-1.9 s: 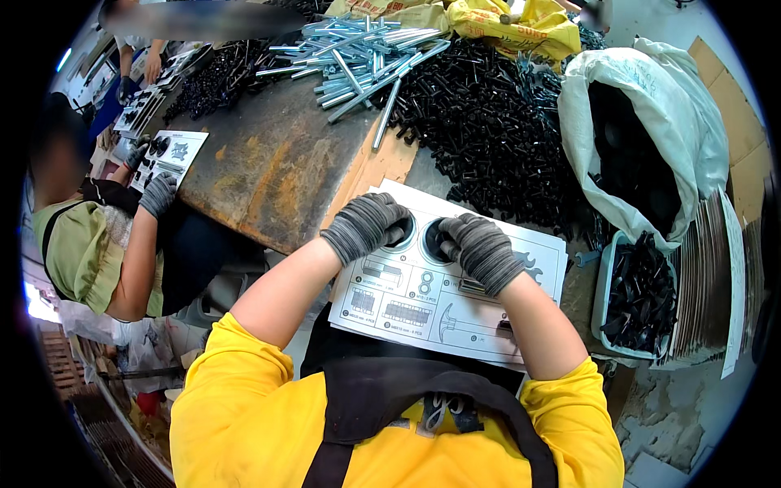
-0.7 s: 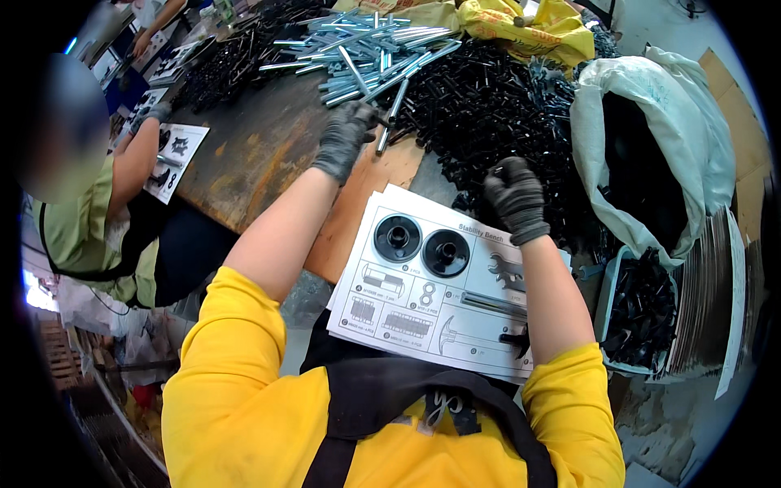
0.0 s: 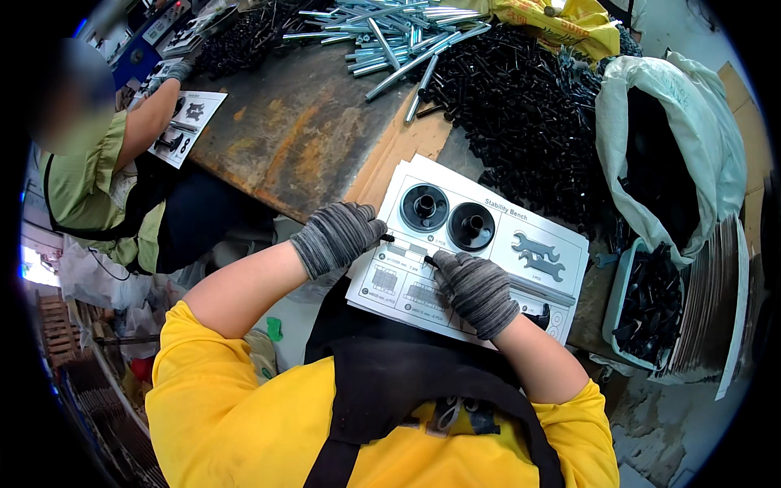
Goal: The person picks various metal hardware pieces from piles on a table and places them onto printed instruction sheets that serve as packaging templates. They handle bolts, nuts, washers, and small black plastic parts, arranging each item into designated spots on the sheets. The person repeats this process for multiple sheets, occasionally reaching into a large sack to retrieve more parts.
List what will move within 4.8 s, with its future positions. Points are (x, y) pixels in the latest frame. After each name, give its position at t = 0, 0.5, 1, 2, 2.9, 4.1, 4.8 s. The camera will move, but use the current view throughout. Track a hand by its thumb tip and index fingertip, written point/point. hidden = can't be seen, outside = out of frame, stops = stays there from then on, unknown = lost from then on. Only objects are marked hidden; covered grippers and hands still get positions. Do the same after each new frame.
long black bolt: (384, 237) (386, 239) (404, 238) (411, 246) stops
long black bolt: (432, 261) (431, 263) (419, 259) (408, 254) stops
bunch of short black bolts: hidden hidden hidden hidden (484, 182) (386, 279) (386, 282)
left hand: (375, 240)/(375, 231) (384, 243)/(371, 240) (390, 240)/(393, 230) (435, 197)/(437, 173) (482, 181)/(482, 173) (382, 297)/(395, 262) (389, 299)/(396, 274)
right hand: (441, 280)/(445, 264) (439, 271)/(443, 268) (431, 270)/(435, 255) (505, 203)/(512, 182) (525, 197)/(517, 182) (406, 298)/(407, 284) (412, 302)/(411, 288)

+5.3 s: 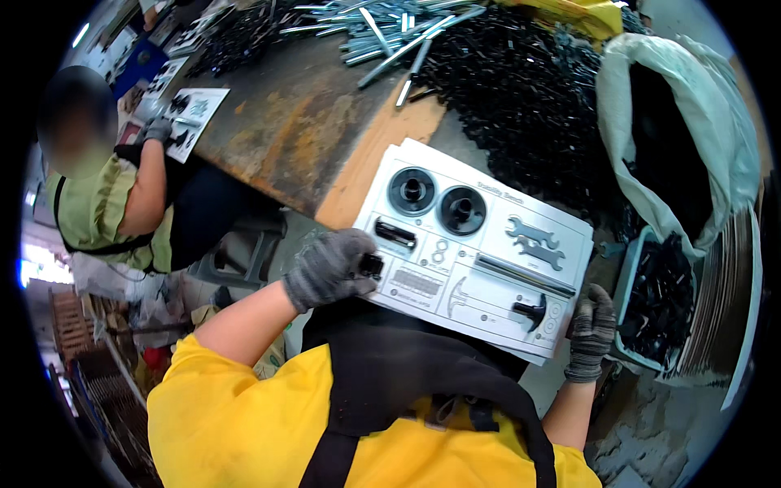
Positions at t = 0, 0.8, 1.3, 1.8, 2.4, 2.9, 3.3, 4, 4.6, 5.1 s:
printed instruction sheet: (461, 250) (468, 251) (442, 231) (336, 190) (292, 159) (264, 147) (257, 140) stops
printed instruction sheet: hidden hidden hidden (461, 241) (461, 241) (424, 233) (419, 230) (464, 252) stops
left hand: (370, 280)/(371, 249) (336, 272)/(337, 247) (302, 231)/(305, 217) (248, 209)/(269, 192) (264, 197)/(265, 185) (232, 184)/(233, 179) (325, 193)/(314, 163) (396, 219)/(399, 181) (486, 215)/(498, 194) (488, 215)/(500, 197)
right hand: (584, 304)/(589, 288) (566, 306)/(566, 288) (527, 299)/(527, 274) (434, 255)/(425, 222) (363, 210)/(352, 185) (491, 277)/(493, 250) (555, 311)/(576, 287) (558, 287)/(574, 264) (599, 206)/(609, 189) (550, 76)/(562, 65)

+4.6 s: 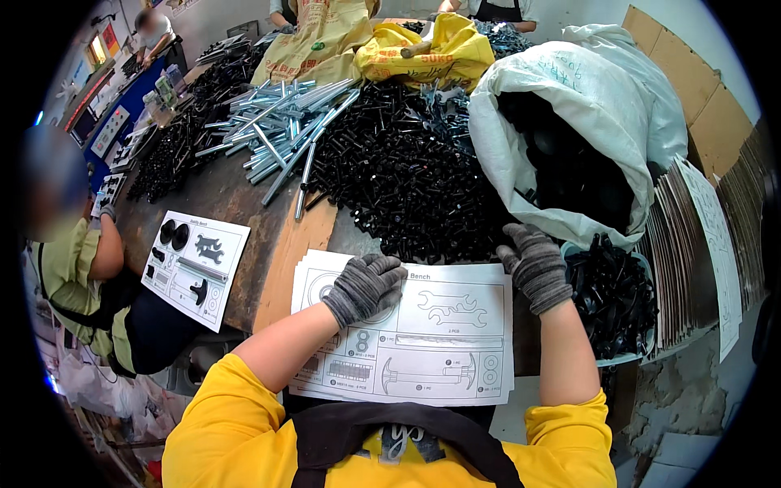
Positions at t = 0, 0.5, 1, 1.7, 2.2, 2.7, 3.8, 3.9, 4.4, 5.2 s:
flat silver wrench: hidden hidden hidden (437, 213) (385, 290) (433, 288) (450, 301) stops
flat silver wrench: hidden hidden hidden (452, 231) (417, 296) (471, 322) (456, 314) stops
silver metal rod: hidden hidden hidden hidden hidden hidden hidden hidden (286, 171) (460, 331)
left hand: (396, 293)/(402, 271) (397, 293)/(403, 275) (400, 291)/(405, 275) (288, 221)/(291, 212) (348, 272)/(352, 253) (419, 292)/(430, 280) (425, 305)/(435, 293) (424, 307)/(435, 290) (282, 194)/(275, 178) (415, 339)/(413, 327)
right hand: (501, 248)/(508, 227) (425, 141)/(436, 124) (421, 140)/(431, 123) (468, 210)/(469, 214) (424, 288)/(421, 287) (475, 306)/(475, 298) (474, 321)/(488, 315) (474, 322)/(489, 317) (499, 346)/(504, 336) (571, 290)/(581, 289)

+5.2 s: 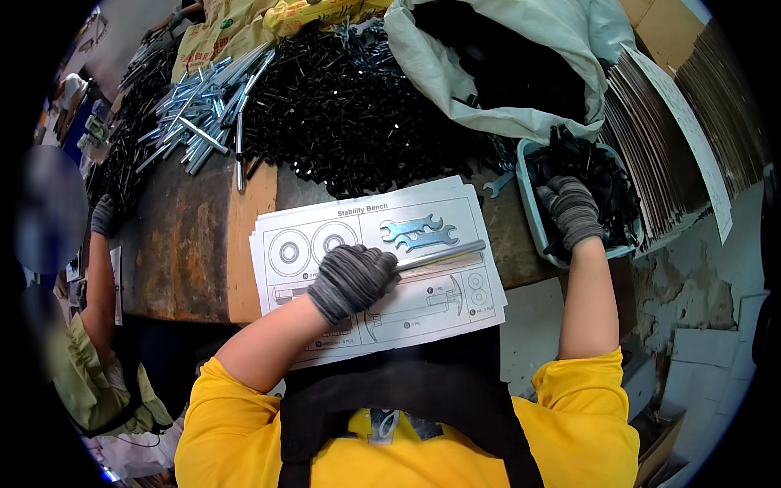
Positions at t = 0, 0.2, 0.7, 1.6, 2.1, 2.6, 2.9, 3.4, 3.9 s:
silver metal rod: (433, 256) (426, 268) stops
black round plastic disc: hidden hidden hidden hidden hidden (497, 57) (366, 137) (288, 250) (290, 252)
black round plastic disc: hidden hidden hidden hidden hidden (506, 90) (398, 175) (341, 242) (338, 244)
left hand: (389, 277)/(383, 265) (380, 287)/(379, 267) (352, 276)/(355, 258) (339, 244)/(334, 228) (340, 246)/(337, 234) (340, 245)/(335, 233) (332, 207)/(333, 176) (281, 242)/(284, 219) (281, 229)/(273, 208)
right hand: (541, 190)/(552, 187) (540, 211)/(541, 200) (455, 303)/(452, 282) (474, 165)/(475, 145) (481, 113)/(474, 91) (497, 77)/(502, 73) (404, 158)/(400, 146) (339, 229)/(342, 211) (345, 214)/(341, 194)

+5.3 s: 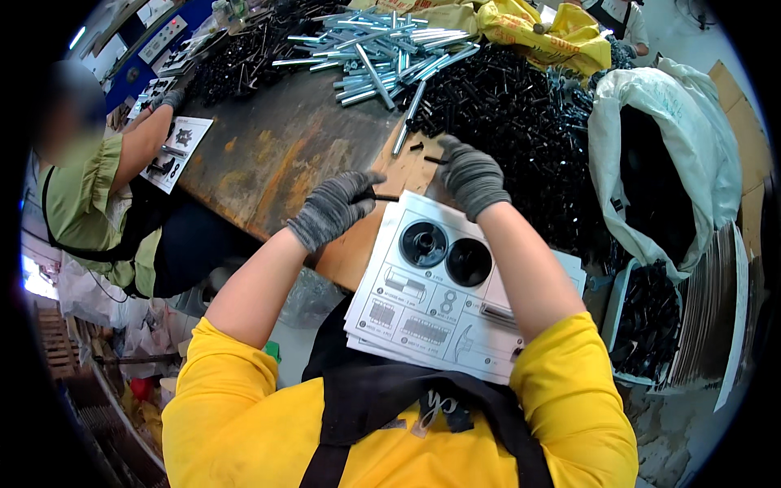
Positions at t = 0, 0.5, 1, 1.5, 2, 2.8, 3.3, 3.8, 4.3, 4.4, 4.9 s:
long black bolt: (382, 196) (381, 270) (383, 271) (398, 275) (406, 282) stops
long black bolt: (436, 160) (428, 297) (424, 297) (426, 297) (409, 290) (402, 287) stops
bunch of short black bolts: hidden hidden hidden hidden hidden hidden (460, 177) (431, 204) (378, 297) (385, 302) (382, 312)
left hand: (371, 202)/(381, 184) (373, 275)/(368, 265) (379, 272)/(369, 267) (387, 275)/(389, 263) (392, 289)/(395, 272) (438, 180)/(448, 157) (462, 182)/(459, 169) (428, 204)/(435, 195) (372, 304)/(387, 288) (376, 317)/(389, 291) (380, 331)/(389, 308)
right hand: (453, 166)/(447, 148) (438, 312)/(440, 297) (434, 302)/(435, 292) (431, 307)/(438, 294) (424, 305)/(430, 284) (497, 197)/(499, 186) (491, 206)/(489, 195) (484, 259)/(485, 248) (393, 322)/(394, 305) (397, 326)/(402, 307) (399, 337)/(401, 321)

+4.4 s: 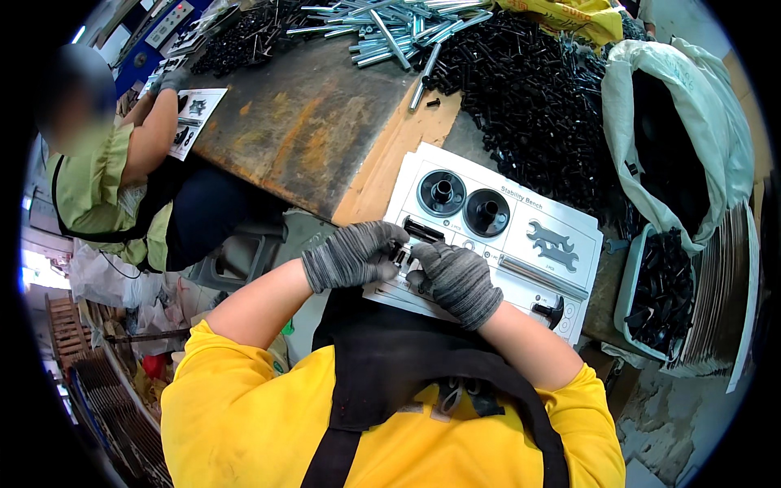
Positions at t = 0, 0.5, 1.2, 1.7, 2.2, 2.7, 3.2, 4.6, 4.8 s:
printed instruction sheet: (483, 251) (483, 251) (494, 255) (481, 252) (464, 248) (399, 223) (309, 176) (291, 138) (291, 138)
bunch of short black bolts: (402, 257) (398, 268) (384, 263) stops
printed instruction sheet: hidden hidden hidden hidden hidden hidden (438, 226) (483, 255) (493, 252)
left hand: (392, 267)/(406, 241) (396, 283)/(406, 258) (357, 264)/(355, 240) (358, 270)/(363, 249) (347, 262)/(352, 240) (278, 223)/(301, 210) (274, 218)/(291, 204) (387, 220)/(384, 187) (408, 251)/(416, 205)
right hand: (414, 277)/(419, 258) (416, 290)/(418, 274) (587, 311)/(593, 292) (583, 314)/(592, 290) (575, 305)/(579, 287) (524, 293)/(521, 264) (401, 239)/(392, 202) (572, 282)/(584, 267) (607, 261)/(616, 249)

